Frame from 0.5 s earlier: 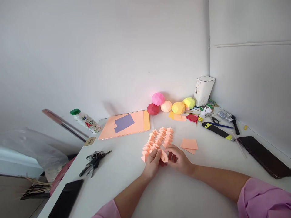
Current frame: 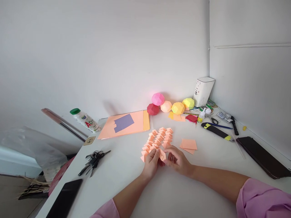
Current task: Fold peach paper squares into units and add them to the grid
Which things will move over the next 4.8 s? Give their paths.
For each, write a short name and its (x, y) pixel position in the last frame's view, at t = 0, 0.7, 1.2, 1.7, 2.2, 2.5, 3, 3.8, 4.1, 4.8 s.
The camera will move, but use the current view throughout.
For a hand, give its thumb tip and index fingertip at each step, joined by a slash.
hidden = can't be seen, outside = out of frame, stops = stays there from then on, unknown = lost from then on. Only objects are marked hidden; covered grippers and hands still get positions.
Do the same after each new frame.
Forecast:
left hand: (160, 149)/(160, 158) (160, 149)/(161, 158) (162, 151)/(163, 158) (162, 151)/(162, 157) (163, 151)/(162, 158) (163, 152)/(161, 159) (164, 151)/(164, 158) (165, 155)/(169, 160) (167, 155)/(171, 163) (166, 157)/(170, 169)
right hand: (165, 161)/(164, 154) (169, 153)/(168, 155) (170, 151)/(169, 154) (168, 154)/(169, 156) (168, 160)/(164, 161) (169, 159)/(163, 160) (168, 158)/(164, 160) (166, 154)/(168, 157) (166, 154)/(169, 157) (166, 157)/(168, 159)

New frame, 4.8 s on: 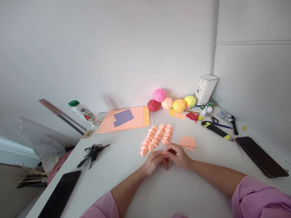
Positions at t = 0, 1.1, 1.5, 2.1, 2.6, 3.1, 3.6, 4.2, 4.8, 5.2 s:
left hand: (166, 153)/(168, 165) (164, 152)/(166, 162) (167, 152)/(166, 157) (165, 152)/(166, 155) stops

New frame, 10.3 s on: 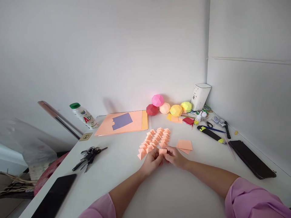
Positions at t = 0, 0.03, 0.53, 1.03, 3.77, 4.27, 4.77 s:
left hand: (164, 154)/(161, 158) (164, 154)/(161, 158) (164, 154)/(160, 159) (164, 156)/(161, 163) (161, 156)/(160, 165) (162, 154)/(160, 158) (164, 155)/(162, 158)

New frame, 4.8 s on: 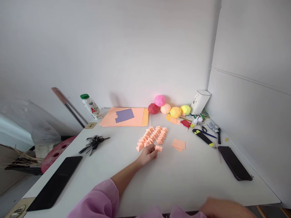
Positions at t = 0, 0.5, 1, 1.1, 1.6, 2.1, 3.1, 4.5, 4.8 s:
left hand: (159, 150)/(156, 153) (159, 151)/(156, 154) (160, 153)/(154, 155) (160, 152)/(154, 154) (158, 149)/(154, 153) (160, 149)/(158, 154) (158, 148)/(159, 152) (160, 153)/(161, 147) (159, 154)/(160, 147)
right hand: (201, 213)/(200, 215) (157, 153)/(160, 154) (158, 154)/(162, 155) (158, 154)/(162, 155) (160, 151)/(163, 154) (160, 151)/(164, 154) (160, 153)/(158, 155) (160, 151)/(159, 152) (161, 150)/(159, 151)

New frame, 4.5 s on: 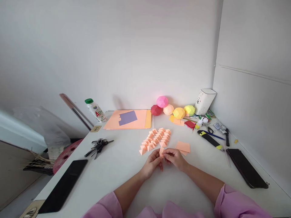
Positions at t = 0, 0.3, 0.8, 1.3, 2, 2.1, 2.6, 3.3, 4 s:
small folded peach paper: (162, 152) (162, 152) (162, 151) (163, 152) (164, 156) (164, 156) (164, 154) (163, 156) (166, 157)
left hand: (164, 157)/(165, 150) (163, 158)/(163, 150) (163, 154)/(160, 159) (164, 155)/(161, 160) (166, 159)/(160, 164) (166, 159)/(160, 164) (163, 156)/(161, 160) stops
right hand: (164, 155)/(163, 156) (164, 154)/(163, 154) (164, 154)/(165, 153) (163, 157)/(166, 158) (164, 162)/(165, 162) (164, 162)/(164, 163) (166, 160)/(165, 159) (164, 162)/(163, 162) (164, 162)/(166, 163)

